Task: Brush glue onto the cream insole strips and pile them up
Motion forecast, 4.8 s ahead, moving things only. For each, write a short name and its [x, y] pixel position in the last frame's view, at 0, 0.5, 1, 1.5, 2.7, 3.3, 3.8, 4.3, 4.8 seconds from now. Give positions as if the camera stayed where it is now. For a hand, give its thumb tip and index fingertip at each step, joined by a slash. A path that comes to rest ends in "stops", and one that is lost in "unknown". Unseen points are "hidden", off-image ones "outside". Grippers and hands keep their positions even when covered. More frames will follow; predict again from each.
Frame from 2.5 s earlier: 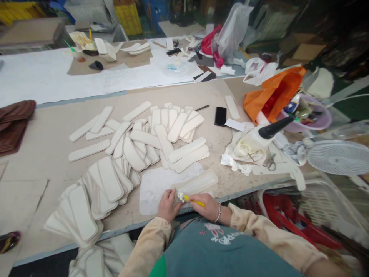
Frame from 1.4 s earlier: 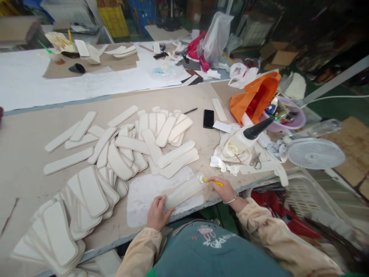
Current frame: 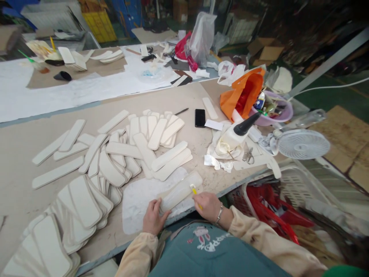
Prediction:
yellow glue brush: [196, 196] [193, 195] [184, 198] [225, 191] [235, 197] [239, 195] [220, 186] [212, 179] [211, 174]
narrow cream insole strip: [175, 164] [175, 164] [175, 164] [175, 164] [176, 162] [175, 166] [192, 214] [195, 211] [198, 209]
left hand: [167, 210]/[162, 199] [168, 211]/[161, 199] [168, 212]/[161, 199] [162, 195]/[158, 186] [166, 177]/[164, 177] [156, 171]/[156, 170] [174, 225]/[177, 228] [180, 234]/[185, 235] [182, 232]/[186, 237]
right hand: [197, 201]/[194, 199] [194, 199]/[190, 198] [185, 200]/[182, 201] [225, 195]/[221, 191] [236, 203]/[231, 198] [237, 202]/[231, 195] [215, 196]/[220, 193] [210, 189]/[214, 186] [209, 183]/[213, 180]

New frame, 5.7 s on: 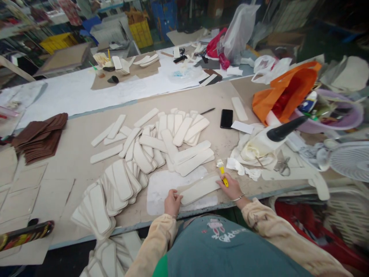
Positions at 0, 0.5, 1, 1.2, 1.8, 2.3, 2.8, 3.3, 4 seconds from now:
yellow glue brush: [223, 174] [222, 171] [222, 170] [222, 169] [230, 174] [236, 183] [246, 188] [260, 183] [278, 200]
wide beige insole strip: [199, 192] [199, 192] [198, 190] [198, 190] [200, 189] [200, 191] [206, 197] [212, 200] [212, 207]
narrow cream insole strip: [199, 189] [198, 189] [198, 189] [198, 188] [200, 188] [200, 189] [206, 195] [210, 196] [210, 203]
left hand: [180, 196]/[177, 193] [180, 196]/[178, 193] [180, 195]/[179, 193] [180, 195]/[178, 193] [181, 195]/[178, 195] [181, 196]/[179, 195] [191, 196]/[187, 198] [175, 182]/[174, 175] [155, 183]/[163, 171]
right hand: [219, 181]/[222, 180] [220, 180]/[221, 181] [219, 178]/[219, 178] [218, 180]/[219, 178] [227, 182]/[227, 180] [234, 193]/[233, 192] [241, 199]/[245, 197] [247, 200]/[258, 192] [266, 212]/[280, 211]

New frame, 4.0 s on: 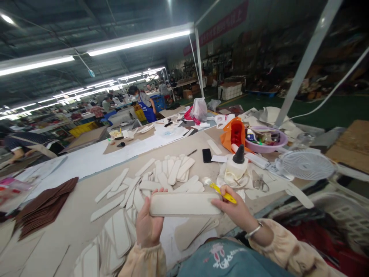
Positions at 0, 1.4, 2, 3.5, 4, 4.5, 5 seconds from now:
yellow glue brush: [220, 192] [221, 192] [219, 187] [190, 198] [215, 203] [235, 203] [242, 208]
wide beige insole strip: [185, 205] [187, 200] [187, 201] [148, 213] hidden hidden hidden
narrow cream insole strip: [185, 204] [186, 200] [187, 201] [151, 213] [116, 224] [123, 229] [123, 229]
wide beige insole strip: [192, 232] [192, 232] [192, 232] [192, 232] [192, 232] [195, 221] [197, 222]
left hand: [151, 198]/[156, 191] [163, 199]/[158, 194] [162, 200]/[159, 197] [144, 211]/[143, 210] [131, 203]/[123, 203] [188, 245]/[181, 227] [185, 243]/[183, 229]
right hand: [216, 200]/[225, 199] [218, 198]/[224, 198] [216, 193]/[223, 195] [186, 204]/[192, 204] [211, 207]/[213, 209] [233, 205]/[232, 203] [240, 211]/[239, 209]

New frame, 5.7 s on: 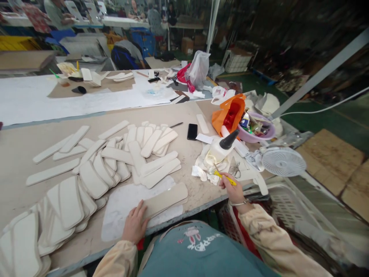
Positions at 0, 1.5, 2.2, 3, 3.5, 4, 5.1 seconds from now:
yellow glue brush: [224, 176] [218, 169] [158, 208] [178, 194] [167, 203] [162, 208] [186, 188]
right hand: [224, 177]/[220, 174] [217, 171]/[216, 168] [160, 210]/[158, 210] [178, 194]/[176, 194] [169, 205]/[166, 204] [162, 208]/[159, 209] [186, 191]/[183, 188]

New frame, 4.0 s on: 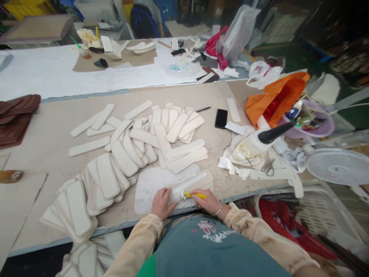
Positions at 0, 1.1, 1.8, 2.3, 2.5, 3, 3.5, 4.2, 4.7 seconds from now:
yellow glue brush: [194, 195] [219, 180] [194, 196] [191, 191] [206, 189] [243, 196] [248, 202] [258, 195] [237, 192]
narrow cream insole strip: [189, 159] [189, 159] [189, 159] [189, 159] [189, 159] [188, 160] [192, 157] [194, 164] [203, 204]
left hand: [175, 202]/[172, 189] [175, 202]/[172, 189] [176, 204]/[171, 188] [175, 203]/[170, 189] [175, 203]/[170, 189] [173, 167]/[173, 161] [184, 170]/[184, 161] [178, 172]/[180, 173] [188, 214]/[184, 210]
right hand: [194, 196]/[190, 196] [219, 184]/[215, 179] [197, 198]/[192, 196] [191, 192]/[188, 191] [206, 189]/[203, 188] [244, 199]/[239, 194] [250, 207]/[244, 199] [253, 200]/[249, 196] [231, 197]/[236, 197]

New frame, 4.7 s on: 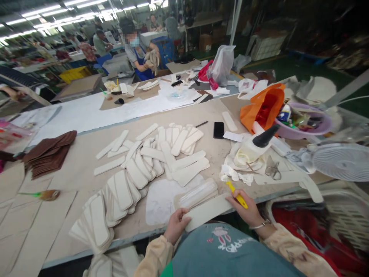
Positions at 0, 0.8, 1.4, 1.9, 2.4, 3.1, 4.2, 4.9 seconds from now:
yellow glue brush: [235, 193] [214, 178] [214, 176] [214, 175] [226, 176] [240, 180] [282, 195] [262, 183]
wide beige insole strip: [196, 194] [196, 194] [195, 196] [194, 196] [196, 195] [192, 191] [208, 203] [199, 183]
narrow cream insole strip: [208, 211] [196, 194] [195, 195] [194, 195] [197, 194] [192, 189] hidden [197, 180]
left hand: [191, 218]/[189, 216] [178, 204]/[175, 203] [178, 203]/[176, 202] [179, 203]/[176, 202] [179, 202]/[176, 200] [185, 181]/[180, 179] [183, 198]/[177, 195] [200, 183]/[193, 175]
right hand: [230, 198]/[236, 199] [211, 184]/[214, 185] [211, 183]/[214, 184] [211, 182]/[213, 182] [222, 180]/[223, 182] [237, 187]/[231, 184] [262, 211]/[280, 220] [244, 191]/[257, 191]

